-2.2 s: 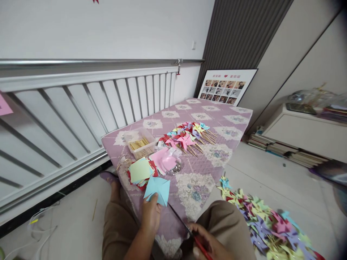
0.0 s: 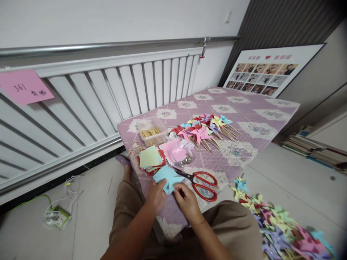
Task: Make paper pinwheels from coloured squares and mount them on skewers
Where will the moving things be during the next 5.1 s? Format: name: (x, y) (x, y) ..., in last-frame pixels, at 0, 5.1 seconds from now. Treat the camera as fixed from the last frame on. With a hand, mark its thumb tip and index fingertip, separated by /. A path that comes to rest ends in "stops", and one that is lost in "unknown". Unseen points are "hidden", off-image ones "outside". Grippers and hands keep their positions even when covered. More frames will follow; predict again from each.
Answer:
light blue pinwheel paper: (168, 178) (174, 186)

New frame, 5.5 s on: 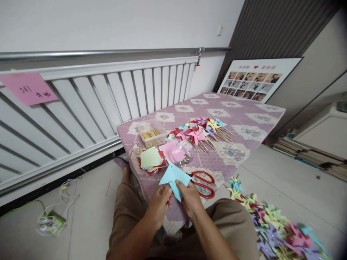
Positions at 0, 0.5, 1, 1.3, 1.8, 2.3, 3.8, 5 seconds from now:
light blue pinwheel paper: (175, 178) (173, 179) (170, 176) (168, 174) (170, 176) (170, 175) (169, 178) (179, 186)
left hand: (170, 185)/(170, 188) (176, 182)/(174, 181) (170, 177)/(169, 174) (168, 174)/(167, 172) (171, 178)/(170, 173) (171, 179)/(170, 181) (168, 182)/(167, 189) (172, 187)/(171, 187)
right hand: (175, 179)/(176, 178) (173, 180)/(173, 177) (178, 179)/(178, 177) (178, 189)/(178, 182) (177, 191)/(174, 192) (177, 185)/(177, 191) (187, 181)/(189, 179) (176, 188)/(175, 188)

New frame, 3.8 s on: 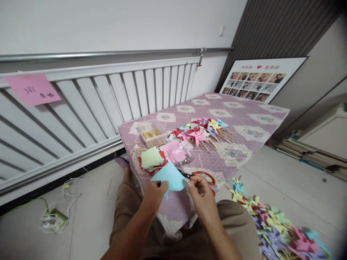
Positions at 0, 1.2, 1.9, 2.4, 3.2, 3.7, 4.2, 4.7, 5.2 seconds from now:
light blue pinwheel paper: (169, 178) (178, 186) (177, 181) (173, 179) (170, 179) (170, 179) (171, 182) (172, 182) (169, 181)
left hand: (168, 182)/(167, 189) (172, 187)/(171, 187) (177, 184)/(175, 183) (172, 180)/(172, 179) (168, 178)/(168, 175) (172, 181)/(170, 179) (173, 183)/(172, 182) (173, 184)/(172, 183) (168, 181)/(168, 183)
right hand: (186, 181)/(189, 179) (176, 188)/(175, 188) (176, 184)/(175, 181) (178, 183)/(176, 181) (176, 193)/(171, 187) (175, 187)/(175, 194) (178, 186)/(179, 194) (177, 187)/(179, 194) (193, 180)/(193, 179)

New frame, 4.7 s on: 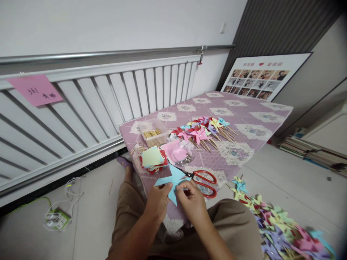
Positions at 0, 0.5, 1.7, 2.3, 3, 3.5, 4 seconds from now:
light blue pinwheel paper: (172, 181) (169, 180) (174, 192) (175, 189) stops
left hand: (173, 183)/(172, 182) (169, 179)/(169, 182) (168, 191)/(164, 194) (171, 191)/(173, 194) stops
right hand: (178, 185)/(179, 193) (194, 179)/(194, 178) (182, 195)/(182, 200) (178, 190)/(182, 195) (179, 189)/(182, 196) (178, 187)/(182, 194) (178, 186)/(182, 192)

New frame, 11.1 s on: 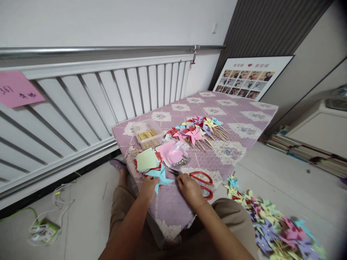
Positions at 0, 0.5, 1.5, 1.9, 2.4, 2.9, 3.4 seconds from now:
small metal pin: (179, 170) (182, 183) (175, 181) (170, 180) (165, 179) (163, 180) (163, 181)
left hand: (160, 178)/(161, 175) (160, 178)/(161, 176) (162, 179)/(162, 179) (162, 179)/(162, 180) (162, 181)/(162, 182) (161, 181)/(162, 183) unknown
right hand: (180, 179)/(177, 181) (184, 183)/(181, 185) (175, 179)/(177, 182) (171, 179)/(172, 183) (165, 178)/(167, 182) (165, 182)/(165, 186) (166, 182)/(166, 186)

